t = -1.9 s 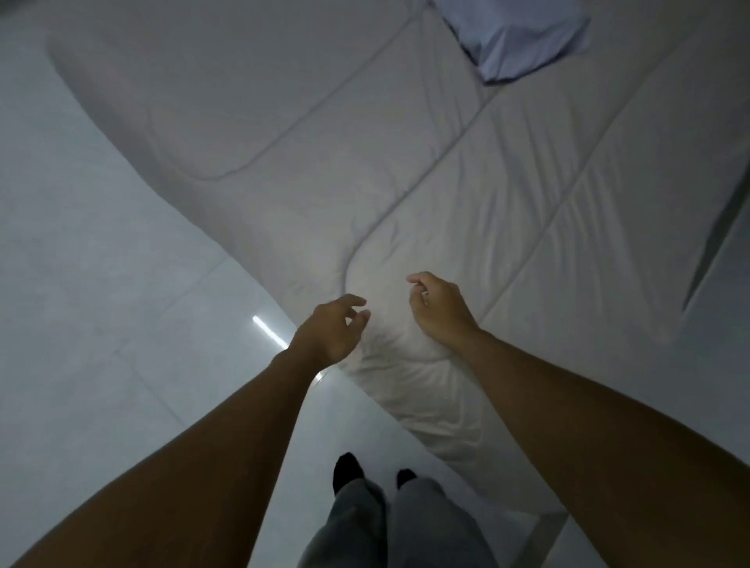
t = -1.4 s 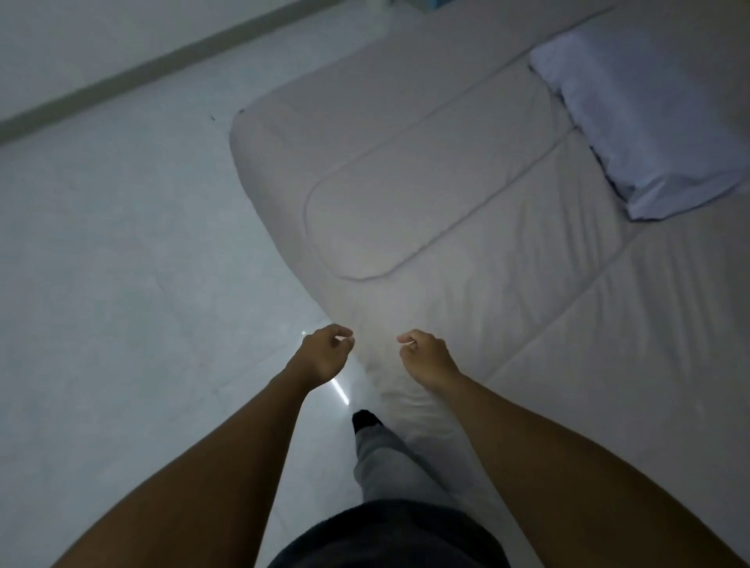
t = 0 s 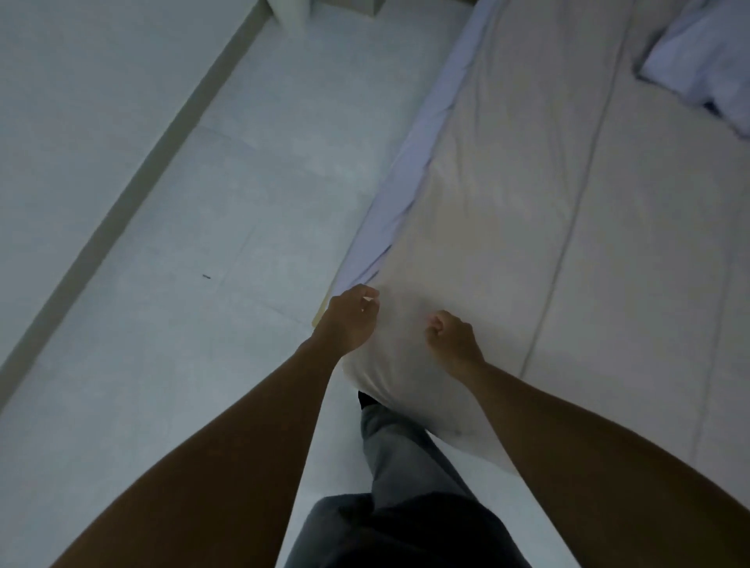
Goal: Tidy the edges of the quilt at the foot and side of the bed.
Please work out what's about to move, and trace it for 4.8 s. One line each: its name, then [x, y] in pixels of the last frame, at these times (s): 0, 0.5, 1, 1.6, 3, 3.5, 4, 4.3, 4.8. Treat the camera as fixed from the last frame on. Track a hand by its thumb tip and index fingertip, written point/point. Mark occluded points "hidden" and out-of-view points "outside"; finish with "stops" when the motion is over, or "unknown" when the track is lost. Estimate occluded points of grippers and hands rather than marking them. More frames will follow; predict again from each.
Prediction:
light grey quilt: [598, 223] [598, 223] [532, 259] [515, 281] [497, 283] [529, 272] outside stops
left hand: [374, 298]/[377, 292] [392, 256]/[391, 248] [412, 245]/[397, 243] [389, 235]/[383, 233] [385, 232]/[371, 234] [380, 233]/[372, 220] [372, 154]/[377, 147] [371, 74]/[380, 72] outside
right hand: [434, 329]/[430, 324] [444, 339]/[444, 331] [441, 357]/[440, 387] [430, 390]/[426, 397] [445, 383]/[449, 390] [452, 353]/[458, 359] [400, 231]/[412, 219] [391, 136]/[414, 129] [452, 3]/[476, 1]

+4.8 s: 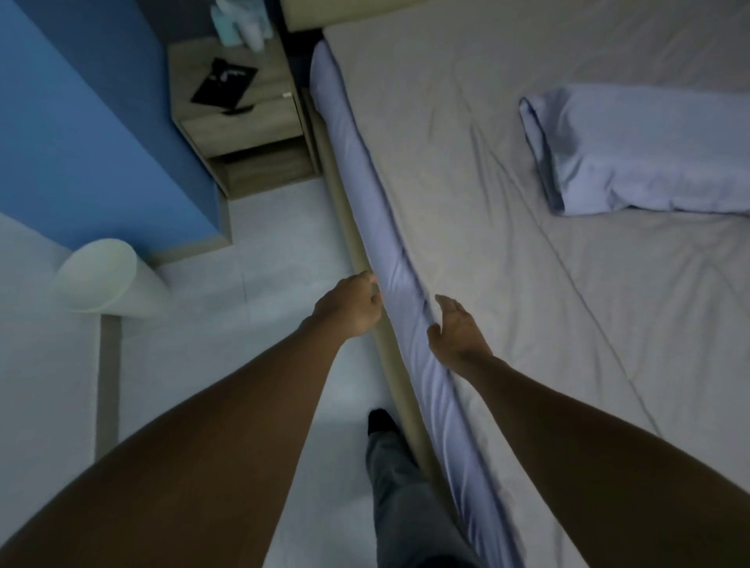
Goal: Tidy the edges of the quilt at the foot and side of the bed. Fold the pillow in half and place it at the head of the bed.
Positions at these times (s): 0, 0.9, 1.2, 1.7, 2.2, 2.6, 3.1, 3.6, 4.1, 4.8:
light grey quilt: [586, 252] [586, 252] [586, 252] [586, 252] [422, 63] [420, 76] [414, 69] [412, 66] [424, 91] [518, 111]
left hand: [379, 291]/[375, 276] [299, 26]/[301, 30] [311, 6]/[312, 11] [326, 12]/[328, 19] [335, 35]/[330, 46] [336, 43]/[325, 54] [318, 38]/[309, 46] [320, 34]/[303, 30] [332, 53]/[343, 67] [396, 47]/[404, 54]
right hand: [437, 324]/[445, 295] [350, 77]/[361, 68] [355, 58]/[367, 52] [365, 64]/[381, 56] [350, 83]/[379, 72] [364, 94]/[374, 77] [344, 94]/[365, 84] [340, 97]/[359, 84] [356, 122]/[369, 100] [406, 81]/[418, 82]

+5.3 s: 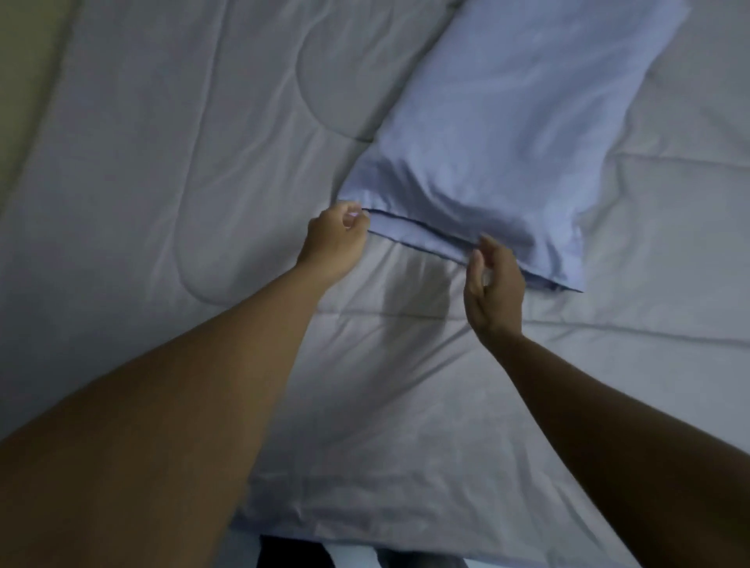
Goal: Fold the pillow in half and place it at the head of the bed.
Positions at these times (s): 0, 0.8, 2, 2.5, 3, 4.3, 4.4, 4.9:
lavender pillow: [516, 123] [500, 130] [343, 326] [342, 314] [350, 338] [347, 346] stops
left hand: [364, 213]/[362, 207] [449, 141]/[389, 132] [209, 495]/[167, 435] [265, 408]/[246, 368] [260, 313]/[246, 272] [244, 311]/[214, 276] [229, 301]/[201, 271] [239, 339]/[225, 332]
right hand: [479, 252]/[481, 239] [543, 179]/[551, 192] [381, 493]/[429, 450] [373, 408]/[399, 368] [352, 321]/[370, 279] [385, 312]/[413, 277] [410, 313]/[429, 284] [375, 336]/[408, 328]

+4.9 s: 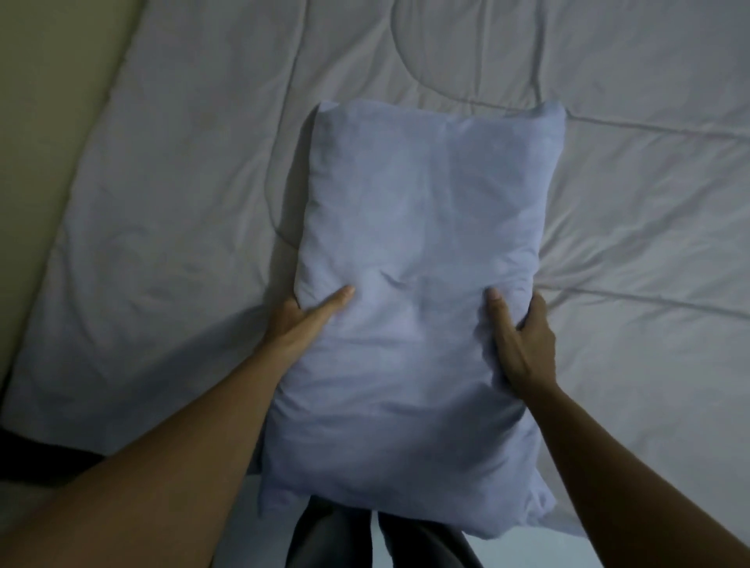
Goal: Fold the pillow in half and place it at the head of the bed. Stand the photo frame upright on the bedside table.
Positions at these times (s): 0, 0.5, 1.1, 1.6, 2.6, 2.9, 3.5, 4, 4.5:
lavender pillow: [416, 310] [403, 331] [13, 237] outside outside outside [205, 169] stops
left hand: [349, 288]/[315, 285] [339, 297]/[252, 251] outside outside outside outside outside outside outside
right hand: [496, 290]/[515, 289] [489, 299]/[507, 287] [175, 241]/[204, 230] [86, 235]/[135, 225] [125, 245]/[154, 228] [21, 307]/outside outside outside outside

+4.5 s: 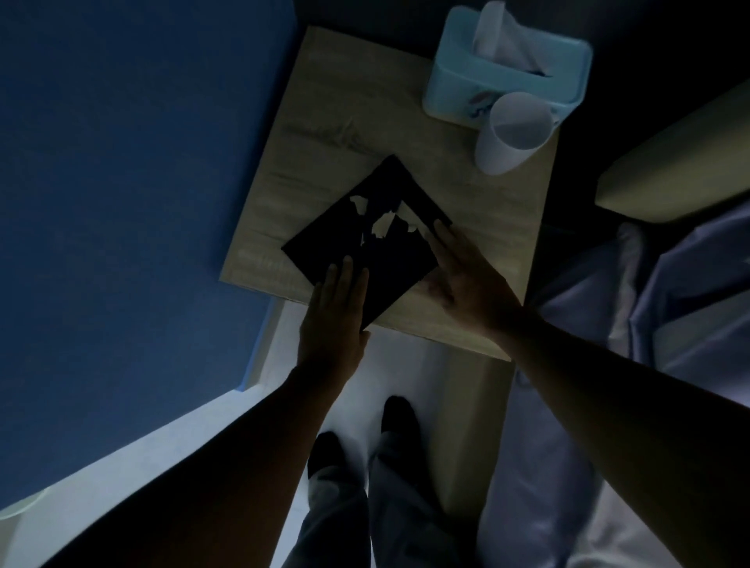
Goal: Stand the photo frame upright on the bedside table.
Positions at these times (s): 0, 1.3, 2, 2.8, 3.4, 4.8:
black-backed photo frame: [367, 240] [393, 238] [392, 251] [394, 238] [401, 195] [375, 153]
left hand: [367, 338]/[360, 272] [390, 252]/[399, 242] [382, 277]/[403, 269] [403, 245]/[405, 248] [407, 174]/[392, 85] [321, 167]/[320, 154]
right hand: [425, 279]/[432, 231] [463, 284]/[455, 245] [452, 210]/[456, 188] [464, 255]/[467, 196] [461, 225]/[452, 216] [429, 167]/[432, 156]

